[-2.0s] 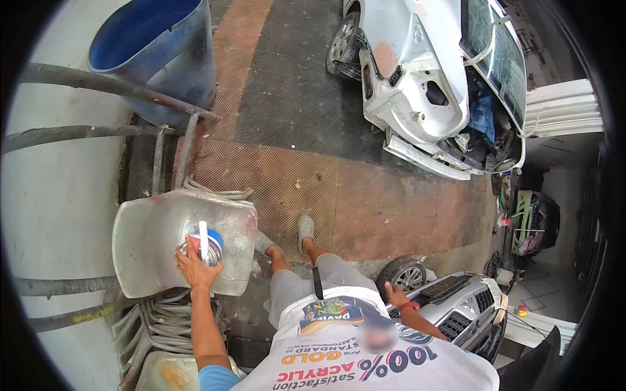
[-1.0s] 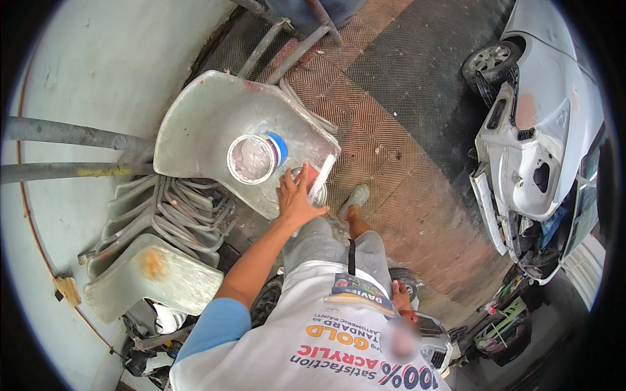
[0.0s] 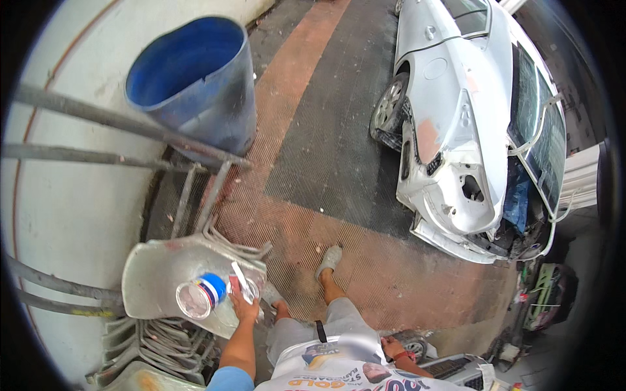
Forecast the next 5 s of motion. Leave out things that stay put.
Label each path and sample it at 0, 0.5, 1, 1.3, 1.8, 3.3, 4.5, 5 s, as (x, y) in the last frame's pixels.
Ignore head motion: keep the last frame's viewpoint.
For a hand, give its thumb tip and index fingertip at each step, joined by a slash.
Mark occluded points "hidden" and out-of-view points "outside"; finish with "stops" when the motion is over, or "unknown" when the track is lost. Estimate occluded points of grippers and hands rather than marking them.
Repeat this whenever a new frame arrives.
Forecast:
left hand: (257, 300)/(231, 285) (273, 276)/(275, 286) (263, 171)/(264, 169) (273, 74)/(272, 71) (305, 36)/(299, 36) outside outside outside
right hand: (380, 337)/(382, 339) (370, 222)/(372, 220) (377, 153)/(381, 159) (375, 136)/(379, 145) (389, 41)/(391, 47) outside/(397, 0) unknown

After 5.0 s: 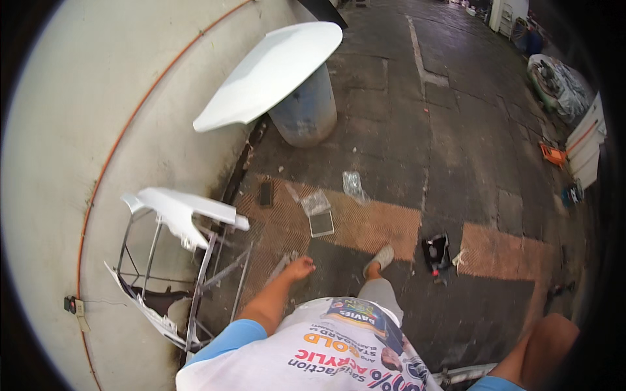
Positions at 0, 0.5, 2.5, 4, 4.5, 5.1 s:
left hand: (314, 268)/(309, 261) (337, 221)/(333, 226) (333, 26)/(332, 29) (333, 27)/(330, 30) (311, 2)/(307, 4) outside
right hand: (533, 295)/(543, 251) (465, 34)/(452, 24) outside (313, 29)/(312, 30) outside outside

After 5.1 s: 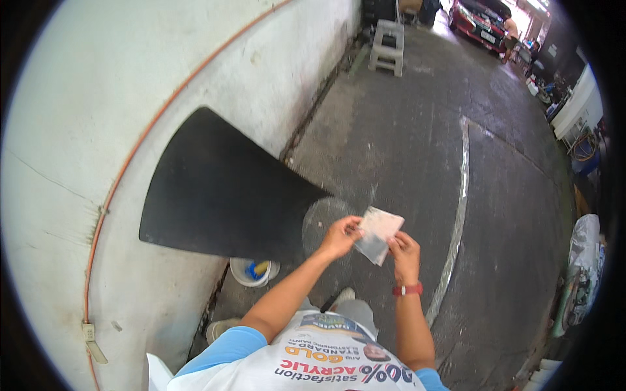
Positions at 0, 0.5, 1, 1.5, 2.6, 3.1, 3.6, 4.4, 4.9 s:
metal putty spreader caked with pink filler: (379, 235) (404, 132) (377, 85) (351, 60) outside stops
metal putty spreader with thin pink edge: hidden hidden hidden (365, 61) outside outside outside outside outside
left hand: (363, 233)/(361, 221) (390, 130)/(389, 122) (367, 87)/(363, 85) (345, 64)/(342, 65) outside outside outside stops
right hand: (387, 239)/(388, 232) (416, 140)/(416, 135) (387, 83)/(385, 81) (362, 55)/(359, 55) outside outside outside outside outside

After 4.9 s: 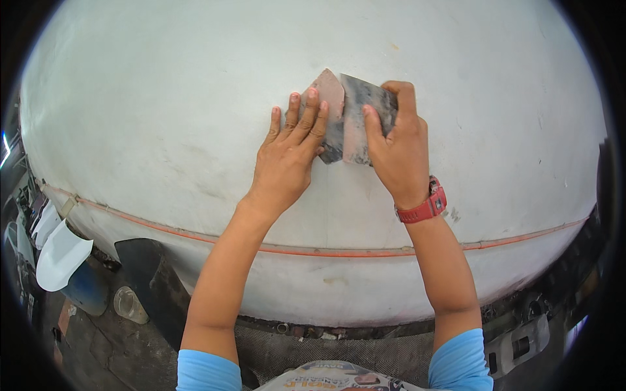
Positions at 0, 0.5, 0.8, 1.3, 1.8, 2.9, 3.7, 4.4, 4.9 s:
metal putty spreader caked with pink filler: (330, 115) (332, 114) (336, 119) (330, 116) (323, 116) (323, 124) (329, 110) (317, 108) (327, 124)
metal putty spreader with thin pink edge: (367, 117) (362, 101) (356, 89) (367, 148) (351, 116) (335, 104) (358, 143) (343, 99) (317, 91)
left hand: (313, 146)/(328, 102) (314, 145)/(329, 101) (312, 147)/(324, 99) (311, 144)/(315, 95) (312, 146)/(318, 97) (314, 142)/(312, 93) (312, 136)/(310, 91) (324, 142)/(295, 96) (327, 142)/(302, 101)
right hand: (367, 102)/(377, 85) (364, 85)/(373, 68) (353, 74)/(355, 52) (371, 138)/(382, 123) (359, 106)/(368, 90) (338, 87)/(342, 68) (353, 130)/(362, 112) (342, 84)/(352, 66) (321, 74)/(320, 53)

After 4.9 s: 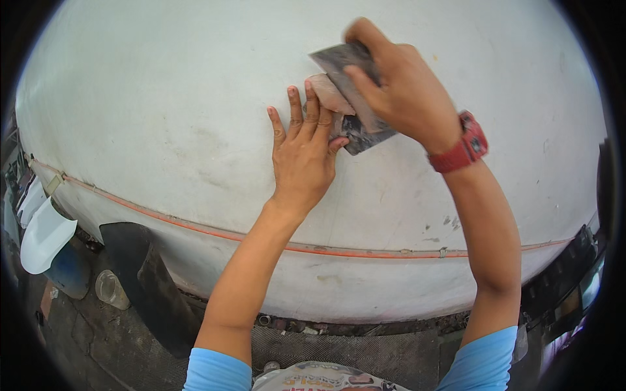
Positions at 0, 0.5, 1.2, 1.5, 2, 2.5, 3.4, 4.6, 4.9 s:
metal putty spreader caked with pink filler: (350, 119) (346, 109) (341, 104) (347, 105) (357, 106) (347, 104) (356, 105) (363, 134) (363, 134)
metal putty spreader with thin pink edge: (352, 83) (369, 92) (365, 82) (372, 81) (425, 121) (385, 124) (444, 129) (394, 123) (392, 121)
right hand: (359, 67)/(361, 44) (373, 70)/(377, 49) (375, 67)/(386, 48) (377, 63)/(389, 44) (428, 100)/(443, 82) (391, 111)/(398, 92) (438, 117)/(444, 100) (398, 109)/(405, 95) (396, 100)/(403, 86)

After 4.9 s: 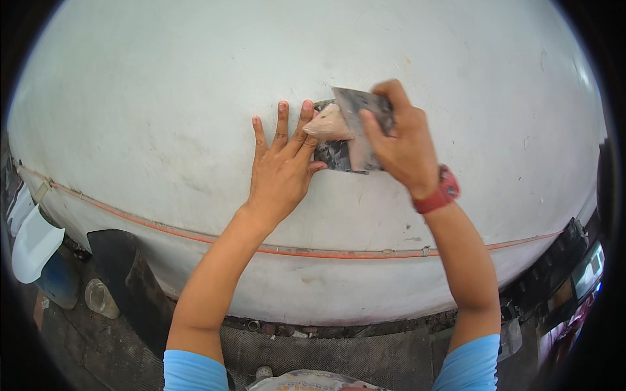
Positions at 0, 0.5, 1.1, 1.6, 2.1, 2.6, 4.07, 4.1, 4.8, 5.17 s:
metal putty spreader caked with pink filler: (337, 139) (339, 139) (330, 150) (336, 148) (339, 137) (338, 136) (343, 157) (342, 157) (339, 162) (343, 158)
metal putty spreader with thin pink edge: (363, 125) (358, 113) (321, 117) (335, 122) (367, 125) (365, 124) (392, 167) (391, 166) (368, 148) (380, 143)
left hand: (321, 163)/(319, 114) (319, 163)/(319, 117) (318, 163)/(314, 110) (327, 163)/(322, 112) (323, 164)/(318, 109) (322, 165)/(317, 111) (315, 151)/(331, 111) (310, 155)/(324, 116) (330, 176)/(327, 141) (332, 176)/(326, 139)
right hand: (366, 105)/(373, 91) (363, 99)/(366, 84) (337, 103)/(335, 83) (336, 102)/(337, 84) (360, 112)/(359, 95) (363, 113)/(365, 96) (398, 156)/(405, 146) (396, 154)/(403, 145) (374, 131)/(378, 118) (375, 131)/(380, 119)

